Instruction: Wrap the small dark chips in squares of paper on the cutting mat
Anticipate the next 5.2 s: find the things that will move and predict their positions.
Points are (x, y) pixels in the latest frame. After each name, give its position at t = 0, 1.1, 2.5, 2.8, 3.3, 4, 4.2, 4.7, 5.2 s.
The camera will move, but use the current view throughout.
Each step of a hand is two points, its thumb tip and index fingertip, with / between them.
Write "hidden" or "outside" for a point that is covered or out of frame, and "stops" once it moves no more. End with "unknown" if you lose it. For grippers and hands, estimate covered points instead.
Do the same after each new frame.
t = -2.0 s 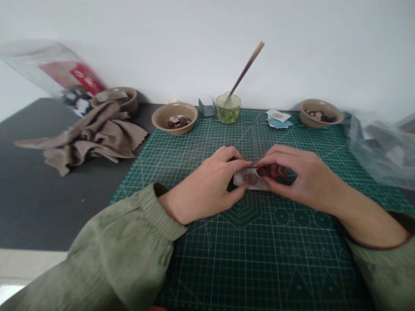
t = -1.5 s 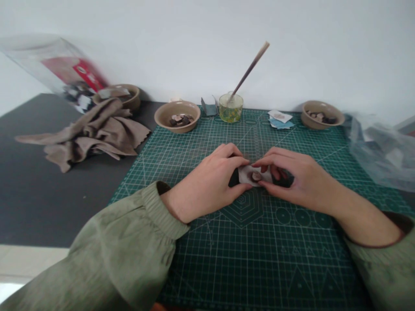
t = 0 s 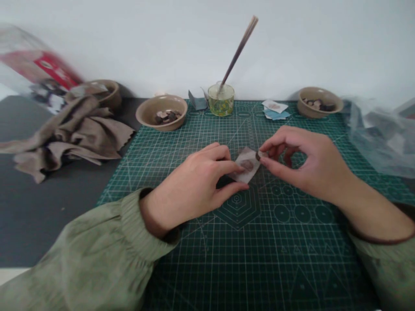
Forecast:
stained grey sandpaper strip: (246, 165) (251, 169) (252, 169) (250, 170) (255, 167) (248, 165) stops
small dark chip: (259, 155) (259, 165) (257, 166) (255, 167) (265, 151) (260, 157) (259, 161) (254, 163) (256, 163)
left hand: (244, 183)/(245, 175) (242, 181)/(248, 176) (244, 177)/(251, 176) (245, 177)/(250, 179) (245, 180)/(248, 176) (249, 189)/(251, 179) (242, 174)/(248, 173) (242, 175)/(251, 171) (242, 178)/(252, 175)
right hand: (262, 162)/(262, 158) (263, 170)/(261, 166) (259, 170)/(258, 166) (258, 171)/(257, 166) (265, 158)/(266, 154) (264, 162)/(263, 157) (263, 166)/(262, 161) (258, 167)/(257, 162) (257, 166)/(257, 163)

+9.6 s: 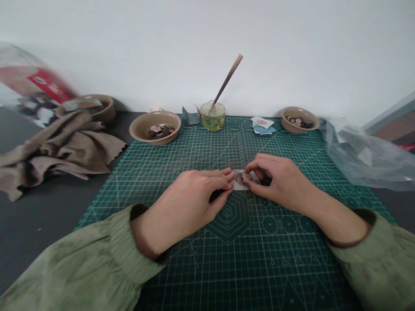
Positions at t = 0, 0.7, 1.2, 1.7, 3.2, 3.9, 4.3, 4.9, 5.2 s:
left hand: (228, 191)/(240, 187) (227, 192)/(238, 188) (245, 187)/(241, 164) (248, 191)/(247, 175) (247, 196)/(249, 177) (232, 190)/(237, 180) (232, 190)/(235, 180) (229, 188)/(233, 181) (232, 187)/(234, 184)
right hand: (246, 182)/(245, 178) (245, 181)/(245, 178) (246, 179)/(247, 169) (250, 189)/(248, 176) (254, 190)/(251, 177) (243, 183)/(243, 177) (242, 182)/(242, 178) (246, 181)/(245, 176) (242, 180)/(243, 175)

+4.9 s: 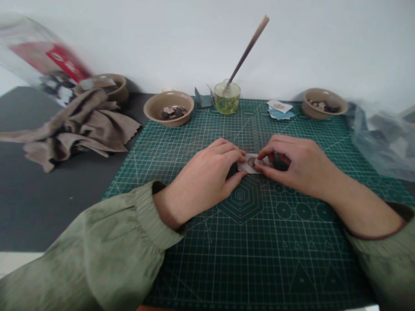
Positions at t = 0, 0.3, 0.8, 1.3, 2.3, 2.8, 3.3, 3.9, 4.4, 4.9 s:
small dark chip: (257, 162) (256, 161) (258, 162) (259, 161) (254, 161) (252, 161) (254, 163) (259, 160) (282, 132) (288, 124)
left hand: (243, 171)/(248, 165) (246, 170)/(248, 168) (244, 171)/(247, 170) (245, 170)/(248, 172) (245, 169)/(249, 170) (245, 169)/(250, 169) (244, 169)/(250, 168) (245, 169)/(249, 167) (244, 161)/(246, 150) (243, 161)/(240, 152)
right hand: (260, 166)/(260, 161) (257, 165)/(257, 160) (258, 165)/(259, 163) (259, 165)/(258, 162) (257, 165)/(257, 162) (257, 165)/(257, 162) (258, 166)/(258, 163) (258, 164)/(260, 162) (279, 138)/(279, 135) (288, 128)/(283, 129)

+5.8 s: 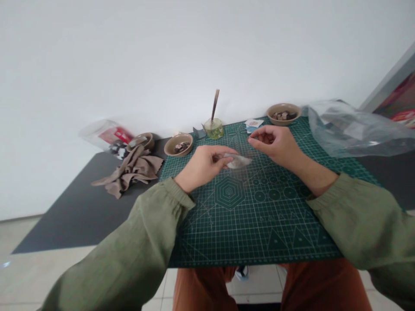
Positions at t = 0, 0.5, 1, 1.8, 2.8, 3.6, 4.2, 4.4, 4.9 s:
stained grey sandpaper strip: (238, 161) (233, 168) (240, 164) (237, 163) (237, 163) (239, 167) (240, 172) (241, 174) (235, 164)
small dark chip: hidden hidden (245, 158) (243, 163) (242, 161) (248, 142) (241, 149) (241, 149) (249, 136)
left hand: (232, 161)/(239, 160) (222, 176)/(226, 163) (234, 184)/(243, 169) (232, 181)/(242, 168) (230, 181)/(242, 168) (231, 180)/(239, 172) (232, 172)/(235, 167) (234, 176)/(231, 168) (226, 163)/(233, 164)
right hand: (248, 141)/(250, 141) (249, 141)/(250, 141) (245, 160)/(247, 158) (245, 165)/(245, 163) (245, 164)/(245, 161) (245, 143)/(247, 144) (241, 151)/(240, 149) (241, 151)/(240, 148) (249, 135)/(249, 135)

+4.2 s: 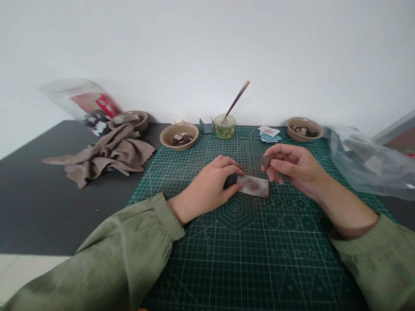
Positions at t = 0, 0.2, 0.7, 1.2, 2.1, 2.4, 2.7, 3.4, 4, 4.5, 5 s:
stained grey sandpaper strip: (252, 186) (253, 189) (251, 176) (263, 177) (257, 183) (257, 183) (257, 183) (260, 172) (262, 175) (255, 177) (255, 177)
small dark chip: (266, 162) (266, 161) (280, 148) (281, 149) (268, 173) (270, 175) (275, 160) (280, 145) (281, 143) (259, 176) (258, 175)
left hand: (243, 185)/(247, 178) (244, 190)/(242, 179) (240, 173)/(247, 175) (257, 174)/(256, 152) (267, 183)/(267, 170) (264, 185)/(267, 169) (251, 198)/(257, 173) (252, 166)/(247, 169) (248, 172)/(252, 173) (249, 188)/(253, 183) (250, 184)/(254, 183)
right hand: (268, 164)/(263, 160) (267, 164)/(263, 160) (284, 148)/(278, 147) (283, 149)/(276, 149) (272, 181)/(269, 169) (274, 180)/(271, 169) (278, 165)/(272, 154) (279, 148)/(279, 145) (280, 146)/(280, 143) (257, 181)/(260, 175) (259, 180)/(259, 175)

